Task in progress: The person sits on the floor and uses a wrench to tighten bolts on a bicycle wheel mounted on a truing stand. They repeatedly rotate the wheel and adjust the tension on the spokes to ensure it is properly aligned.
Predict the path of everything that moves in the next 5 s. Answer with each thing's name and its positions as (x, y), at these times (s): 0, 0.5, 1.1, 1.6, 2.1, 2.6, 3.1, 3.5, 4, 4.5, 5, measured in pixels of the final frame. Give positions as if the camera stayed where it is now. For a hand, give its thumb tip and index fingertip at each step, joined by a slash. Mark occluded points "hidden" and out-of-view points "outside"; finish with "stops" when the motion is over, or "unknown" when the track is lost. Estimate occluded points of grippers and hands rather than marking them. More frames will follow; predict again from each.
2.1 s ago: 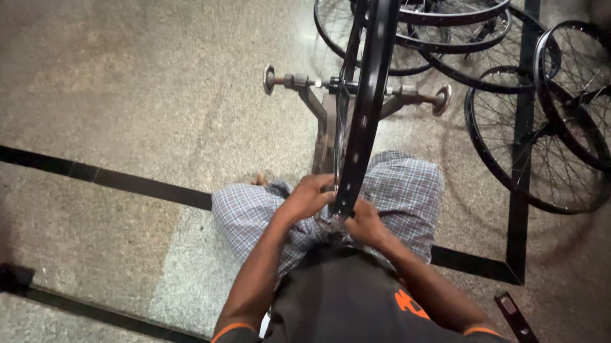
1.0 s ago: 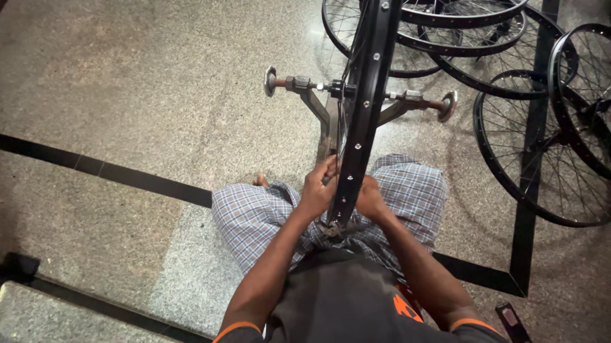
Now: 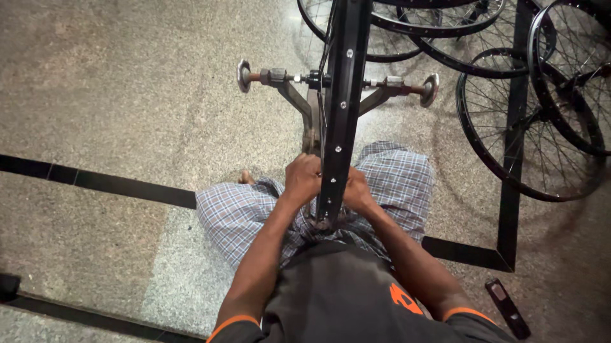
black spoked bicycle wheel: (342, 84) (339, 84) (338, 86) (352, 82) (364, 86) (334, 86) (333, 85) (341, 83) (353, 79) (350, 79) (348, 76)
small metal spoke wrench: (320, 175) hidden hidden hidden (333, 175) (334, 171) (335, 168) (331, 171) (326, 176) (323, 171) (336, 164)
left hand: (333, 173)/(319, 173) (321, 168)/(321, 161) (323, 167)/(325, 165) (322, 160)/(326, 159) (335, 181)/(330, 169) (329, 164)/(323, 151) (327, 173)/(331, 168) (328, 164)/(334, 164) (329, 177)/(330, 170) (334, 167)/(317, 170) (325, 156)/(321, 138)
right hand: (330, 179)/(330, 176) (339, 166)/(332, 158) (332, 179)/(327, 167) (330, 176)/(328, 170) (333, 182)/(330, 169) (330, 183)/(330, 173) (333, 168)/(331, 158) (330, 170)/(331, 162) (329, 178)/(328, 174) (329, 180)/(330, 173) (332, 167)/(327, 164)

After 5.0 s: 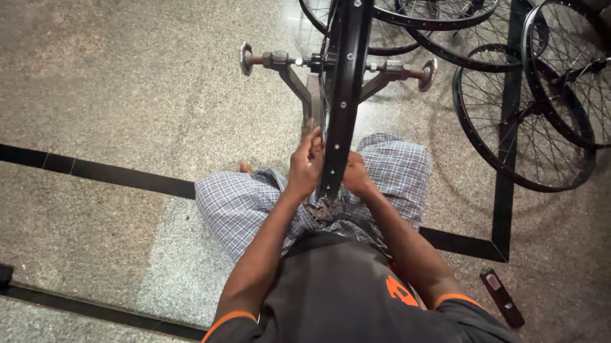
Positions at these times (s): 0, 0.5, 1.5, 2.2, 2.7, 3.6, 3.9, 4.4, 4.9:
black spoked bicycle wheel: (345, 67) (331, 68) (346, 76) (334, 76) (340, 71) (349, 69) (341, 76) (334, 79) (332, 80)
left hand: (323, 146)/(319, 129) (320, 136)/(319, 129) (300, 147)/(323, 137) (297, 171)/(300, 178) (307, 182)/(307, 175) (308, 183)/(309, 176) (309, 186)/(308, 172) (315, 186)/(314, 170) (320, 186)/(317, 169)
right hand: (330, 159)/(325, 156) (339, 156)/(346, 142) (338, 139)/(341, 138) (337, 147)/(343, 145) (342, 141)/(341, 143) (348, 137)/(343, 141) (340, 142)/(341, 141) (335, 141)/(342, 143) (334, 140)/(342, 147)

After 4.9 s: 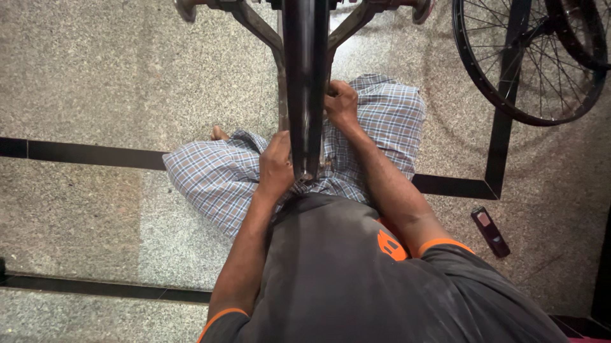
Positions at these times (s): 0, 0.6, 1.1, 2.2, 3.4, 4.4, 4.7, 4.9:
black spoked bicycle wheel: (306, 14) (306, 17) (306, 19) (296, 21) outside outside outside (320, 2)
left hand: (302, 148)/(298, 130) (304, 148)/(301, 135) (309, 152)/(308, 145) (303, 168)/(301, 164) (308, 124)/(307, 116) (294, 149)/(292, 147) (314, 121)/(296, 115) (312, 115)/(299, 104)
right hand: (318, 90)/(328, 98) (318, 92)/(326, 94) (317, 92)/(328, 98) (315, 95)/(323, 94) (308, 127)/(303, 114) (311, 179)/(302, 165) (316, 137)/(312, 131) (317, 132)/(312, 125)

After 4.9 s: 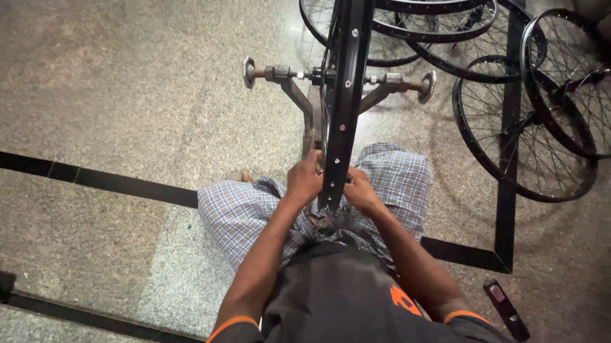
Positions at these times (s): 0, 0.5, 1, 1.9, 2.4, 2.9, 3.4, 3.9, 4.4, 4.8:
black spoked bicycle wheel: (345, 80) (339, 76) (343, 79) (353, 79) (341, 78) (330, 83) (335, 83) (337, 83) (342, 81) (342, 83)
small metal spoke wrench: hidden hidden hidden hidden hidden (341, 203) (345, 202) (348, 202) (331, 188) (319, 178)
left hand: (331, 165)/(320, 155) (322, 146)/(324, 133) (326, 150)/(326, 140) (329, 175)/(322, 173) (320, 183)/(316, 186) (339, 186)/(326, 183) (325, 191)/(326, 188) (335, 186)/(341, 188) (325, 190)/(331, 179) (335, 179)/(319, 175)
right hand: (334, 180)/(329, 174) (332, 179)/(330, 172) (340, 170)/(332, 159) (335, 177)/(331, 176) (330, 197)/(326, 186) (326, 199)/(325, 190) (336, 215)/(331, 207) (348, 204)/(345, 196) (332, 194)/(328, 182) (331, 185)/(327, 177)

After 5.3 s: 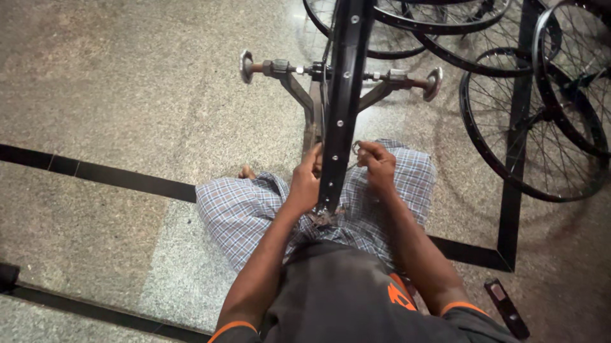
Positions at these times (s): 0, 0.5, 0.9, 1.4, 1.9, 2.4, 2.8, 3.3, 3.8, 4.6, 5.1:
black spoked bicycle wheel: (344, 76) (342, 79) (338, 78) (349, 80) (350, 76) (347, 75) (346, 76) (336, 85) (333, 84) stops
left hand: (331, 169)/(322, 143) (332, 167)/(329, 146) (315, 123)/(302, 99) (314, 94)/(343, 48) (256, 184)/(267, 189) (252, 250)/(255, 247) (274, 204)/(271, 201) (299, 190)/(297, 187) (304, 191)/(303, 188) (313, 190)/(312, 181) (322, 194)/(320, 179)
right hand: (360, 153)/(358, 146) (343, 150)/(346, 144) (341, 151)/(349, 150) (341, 153)/(348, 153) (355, 147)/(354, 152) (348, 150)/(346, 150) (340, 152)/(346, 154) (339, 146)/(345, 149) stops

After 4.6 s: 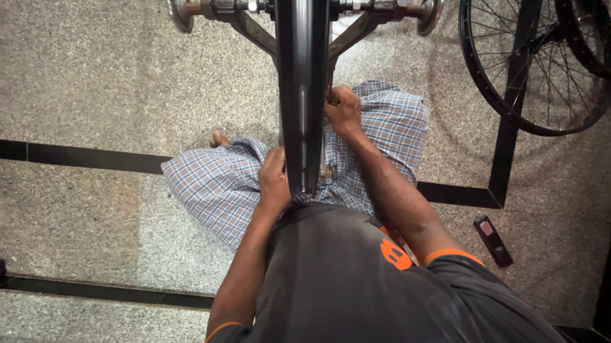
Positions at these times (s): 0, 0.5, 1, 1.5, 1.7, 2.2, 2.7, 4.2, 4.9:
black spoked bicycle wheel: (303, 21) (301, 18) (303, 17) (287, 22) (287, 23) (285, 23) (287, 25) (280, 19) (321, 7)
left hand: (295, 159)/(293, 149) (305, 163)/(301, 146) (303, 163)/(300, 148) (300, 164)/(296, 155) (299, 164)/(296, 156) (302, 165)/(295, 160) (301, 165)/(295, 157) (285, 125)/(283, 125) (299, 127)/(306, 126)
right hand: (318, 98)/(331, 101) (319, 100)/(330, 103) (319, 102)/(330, 105) (310, 103)/(325, 99) (309, 103)/(326, 100) (308, 104)/(322, 99) (309, 104)/(324, 101) (312, 118)/(309, 105) (309, 135)/(307, 132)

